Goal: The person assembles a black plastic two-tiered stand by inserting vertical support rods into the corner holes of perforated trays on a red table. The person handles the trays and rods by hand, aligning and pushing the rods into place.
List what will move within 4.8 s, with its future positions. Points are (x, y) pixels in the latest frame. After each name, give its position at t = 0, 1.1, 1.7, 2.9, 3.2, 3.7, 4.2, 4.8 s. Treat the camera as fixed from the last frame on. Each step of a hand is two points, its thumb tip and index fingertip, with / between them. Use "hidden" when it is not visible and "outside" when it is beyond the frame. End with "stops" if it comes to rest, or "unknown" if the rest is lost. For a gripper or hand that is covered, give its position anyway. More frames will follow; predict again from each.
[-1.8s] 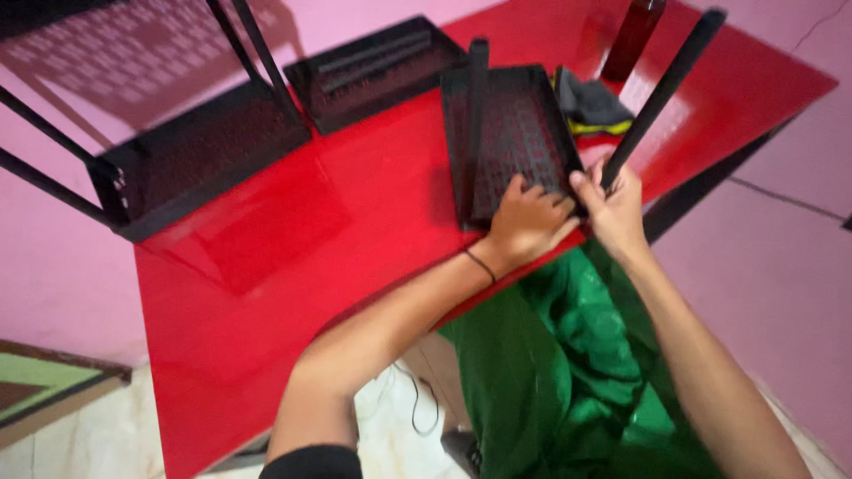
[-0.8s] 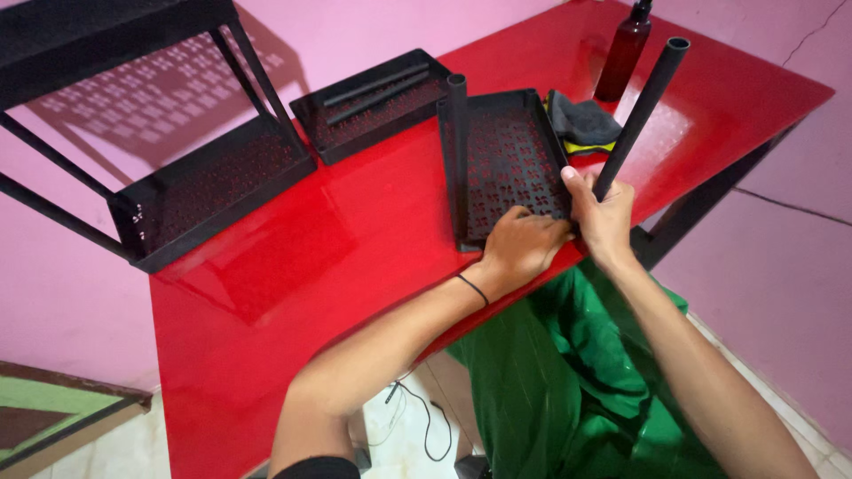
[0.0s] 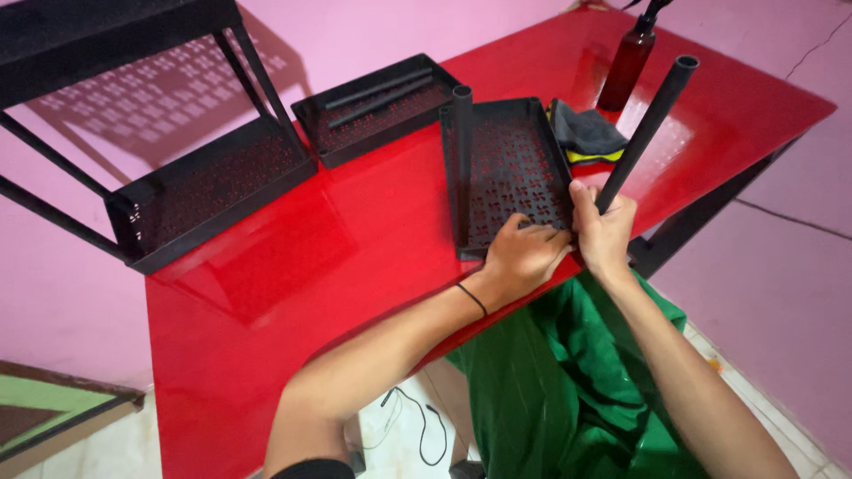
black plastic support rod: (640, 146) (634, 143) (622, 141) (542, 148) (523, 156) (530, 164) (537, 154) (656, 68)
black perforated tray: (511, 176) (507, 179) (497, 179) (444, 207) (429, 220) (428, 223) (430, 219) (431, 212)
left hand: (569, 251)/(562, 249) (568, 254)/(554, 234) (563, 254)/(547, 238) (532, 260)/(508, 252) (530, 263)/(496, 264) (532, 264)/(474, 222) (538, 265)/(479, 222) (543, 259)/(477, 220)
right hand: (577, 186)/(582, 222) (569, 192)/(586, 220) (572, 184)/(570, 215) (510, 202)/(544, 221) (506, 210)/(507, 227) (500, 210)/(524, 239) (524, 214)/(520, 228) (608, 96)/(630, 137)

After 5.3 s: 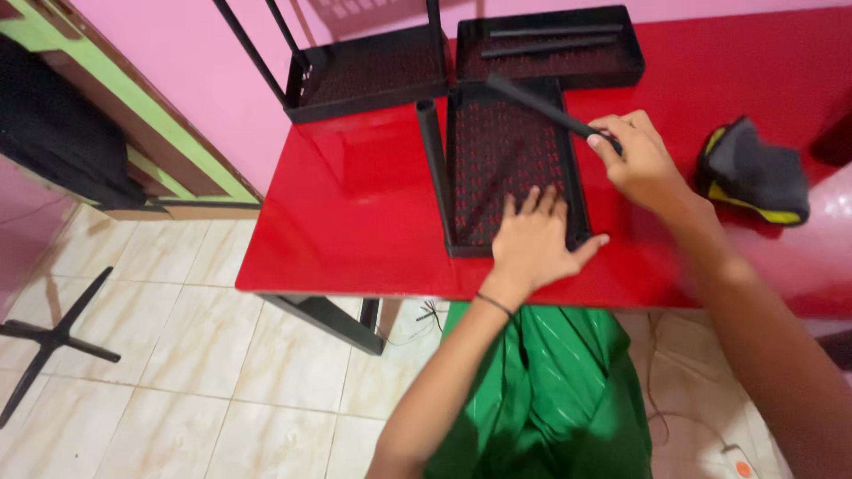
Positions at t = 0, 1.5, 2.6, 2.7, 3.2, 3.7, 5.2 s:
left hand: (602, 242)/(555, 198) (595, 243)/(574, 222) (476, 267)/(455, 219) (480, 261)/(463, 223) (471, 259)/(459, 213) (470, 259)/(461, 220) (474, 254)/(465, 231)
right hand: (598, 140)/(595, 131) (565, 259)/(549, 266) (535, 205)/(539, 175) (492, 232)/(488, 181) (438, 186)/(457, 224) (433, 198)/(457, 222) (439, 196)/(472, 220)

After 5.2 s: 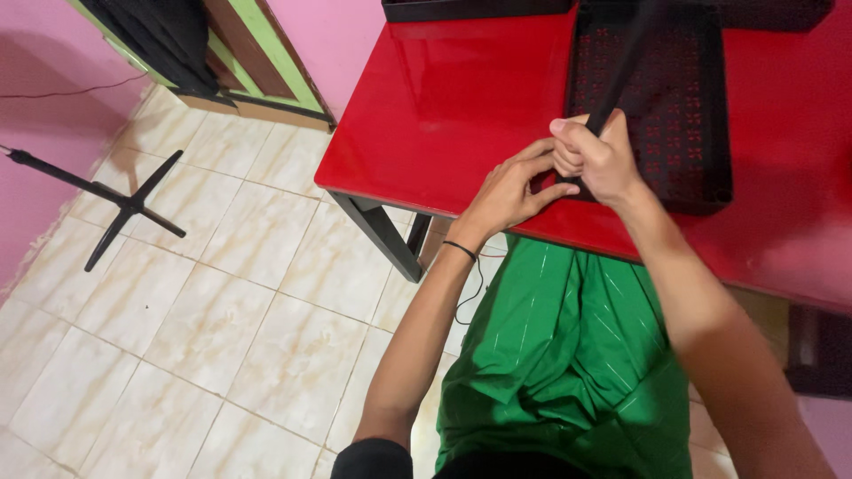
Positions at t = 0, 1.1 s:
right hand: (557, 119)/(588, 152) (575, 126)/(567, 144)

